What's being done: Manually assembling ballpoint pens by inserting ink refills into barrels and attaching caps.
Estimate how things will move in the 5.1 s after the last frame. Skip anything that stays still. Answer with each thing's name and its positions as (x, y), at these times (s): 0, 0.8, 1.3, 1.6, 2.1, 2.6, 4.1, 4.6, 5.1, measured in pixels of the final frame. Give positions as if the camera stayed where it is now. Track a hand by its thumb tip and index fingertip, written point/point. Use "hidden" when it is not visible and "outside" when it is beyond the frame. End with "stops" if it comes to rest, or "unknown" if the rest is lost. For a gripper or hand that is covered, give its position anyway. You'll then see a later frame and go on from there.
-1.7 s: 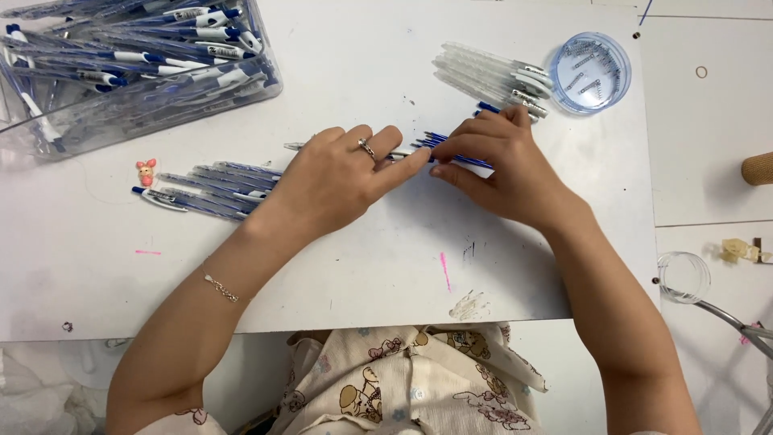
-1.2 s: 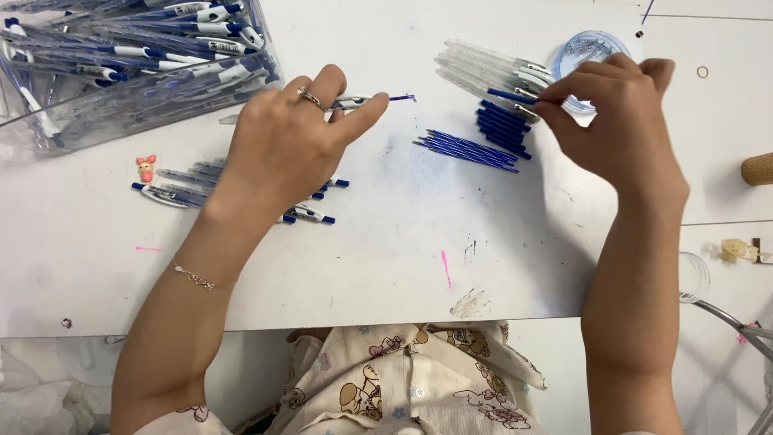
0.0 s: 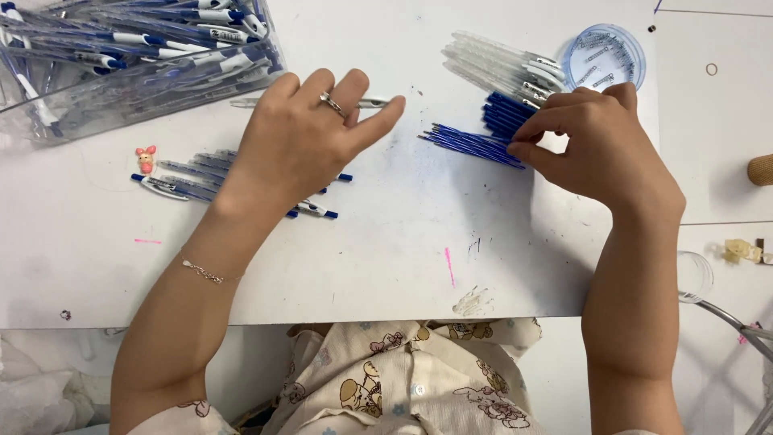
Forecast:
clear pen barrel with white clip: (312, 103) (359, 135) (372, 134) (477, 104) (507, 58) hidden hidden hidden hidden
clear pen barrel with white clip: (271, 166) (271, 166) (271, 166) (271, 166) (271, 166) (288, 162) (367, 163) (330, 140) (349, 141)
blue pen plunger: (345, 178) (345, 178) (345, 178) (345, 178) (345, 178) (353, 175) (456, 158) (525, 104) (518, 108)
left hand: (348, 96)/(392, 92) (385, 127)/(445, 140) (394, 136)/(427, 129) (377, 124)/(410, 104) (294, 157)/(304, 138) (310, 164)/(316, 152) (401, 164)/(425, 134) (373, 133)/(411, 117) (409, 154)/(435, 150)
right hand: (516, 152)/(521, 145) (483, 120)/(457, 121) (482, 117)/(478, 99) (488, 108)/(482, 104) (556, 86)/(565, 69) (530, 96)/(523, 75) (465, 154)/(468, 156) (553, 108)/(552, 108) (523, 123)/(522, 112)

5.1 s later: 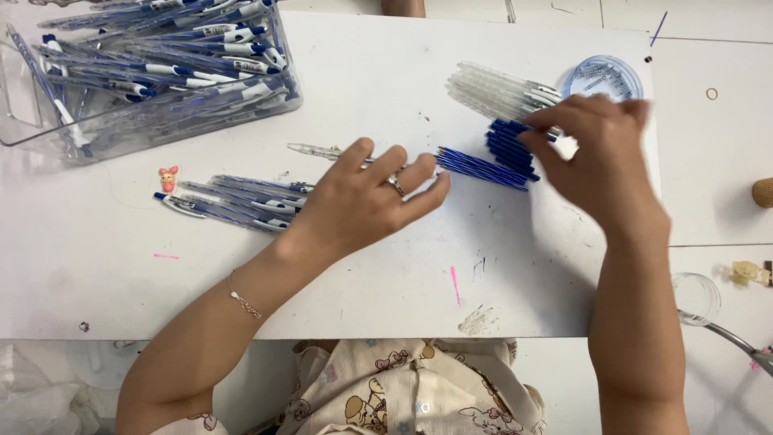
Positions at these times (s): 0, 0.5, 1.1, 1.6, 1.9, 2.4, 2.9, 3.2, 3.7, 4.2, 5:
clear pen barrel with white clip: (362, 160) (371, 168) (323, 143) (332, 144) (362, 163) (362, 166) (396, 175) (397, 178) (515, 82) hidden hidden
clear pen barrel with white clip: (272, 185) (272, 185) (272, 185) (272, 185) (272, 185) (272, 185) (272, 185) (272, 185) (275, 190) (335, 177) (364, 177)
blue pen plunger: hidden hidden hidden hidden hidden hidden hidden hidden hidden (398, 175) (454, 181)
left hand: (415, 170)/(440, 166) (426, 178)/(440, 179) (392, 142)/(408, 147) (404, 149)/(413, 160) (421, 171)/(431, 183) (435, 173)/(433, 187) (438, 182)/(447, 191) (441, 184)/(439, 190) (329, 190)/(340, 172) (368, 173)/(396, 159) (409, 163)/(430, 167)
right hand: (525, 141)/(524, 131) (453, 195)/(446, 188) (507, 185)/(503, 180) (546, 175)/(547, 162) (524, 161)/(520, 158) (466, 152)/(445, 159) (539, 121)/(539, 97) (463, 179)/(456, 167) (560, 96)/(557, 88) (547, 98)/(545, 79) (463, 184)/(461, 173)

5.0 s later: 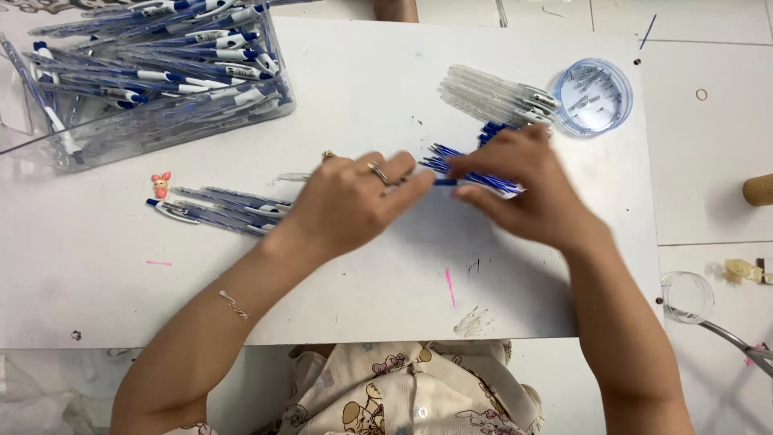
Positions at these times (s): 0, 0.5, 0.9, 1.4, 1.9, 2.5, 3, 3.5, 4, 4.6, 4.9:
clear pen barrel with white clip: (356, 179) (337, 171) (331, 158) (330, 159) (337, 159) (352, 172) (353, 170) (355, 172) (352, 171) (404, 158) (468, 89)
blue pen plunger: (446, 182) (473, 153) (521, 129) hidden hidden hidden hidden hidden hidden hidden hidden
bunch of blue ink refills: (469, 169) (469, 169) (469, 169) (469, 169) (469, 169) (463, 161) (467, 157) (468, 158) (487, 171) stops
left hand: (401, 165)/(422, 169) (384, 151)/(404, 153) (390, 148)/(409, 144) (389, 151)/(411, 149) (398, 159)/(411, 168) (413, 173)/(425, 185) (410, 173)/(425, 184) (416, 173)/(427, 185) (425, 179)/(422, 199) (436, 167)/(464, 160) (475, 106)/(496, 96)
right hand: (455, 185)/(453, 174) (494, 147)/(492, 150) (518, 140)/(521, 122) (482, 180)/(479, 169) (494, 165)/(485, 154) (475, 177)/(467, 148) (481, 177)/(467, 147) (480, 174)/(471, 159) (462, 157)/(440, 156) (531, 93)/(531, 72) (553, 94)/(554, 60)

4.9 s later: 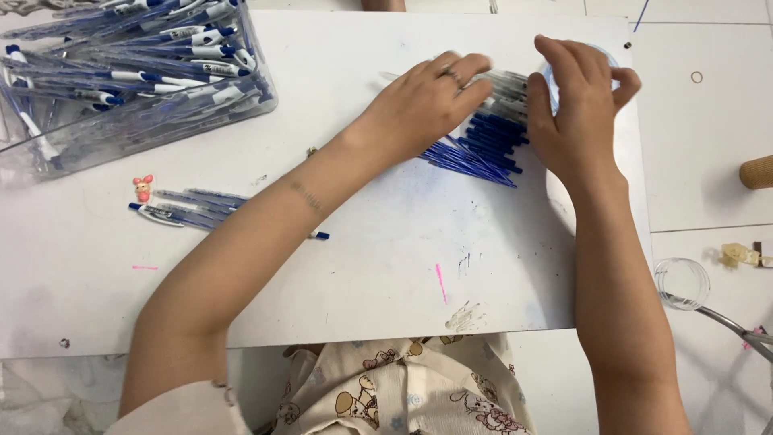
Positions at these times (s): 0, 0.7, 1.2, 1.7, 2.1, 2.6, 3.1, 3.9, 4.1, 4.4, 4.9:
clear pen barrel with white clip: (441, 80) (449, 65) (432, 68) hidden hidden hidden hidden hidden hidden hidden hidden
bunch of blue ink refills: (469, 161) (469, 161) (469, 161) (469, 161) (469, 161) (469, 161) (465, 177) (438, 185) stops
bunch of blue pen plungers: (495, 140) (491, 134) (487, 144) (493, 149) (493, 149) (493, 149) (493, 149) (493, 149) (493, 149) (477, 142) (478, 139)
bunch of clear pen barrels: (501, 95) (479, 89) (473, 94) (471, 95) (473, 94) (481, 95) (481, 95) (444, 84) (447, 84) (431, 82) (431, 82)
bunch of blue and white pens: (199, 209) (199, 209) (199, 209) (199, 209) (199, 209) (199, 209) (199, 209) (199, 209) (199, 209) (199, 209) (215, 201)
left hand: (456, 97)/(476, 86) (462, 83)/(471, 65) (444, 82)/(447, 66) (453, 103)/(461, 77) (461, 106)/(471, 65) (465, 56)/(473, 27) (435, 172)/(440, 158) (362, 92)/(381, 79) (376, 74)/(397, 65) (325, 134)/(351, 113) (297, 222)/(295, 206)
right hand: (535, 81)/(534, 46) (489, 131)/(483, 121) (481, 141)/(477, 138) (568, 92)/(589, 64) (544, 101)/(533, 85) (536, 99)/(526, 95) (504, 126)/(497, 110) (431, 219)/(429, 172) (442, 202)/(441, 176) (477, 175)/(475, 150) (490, 168)/(495, 159)

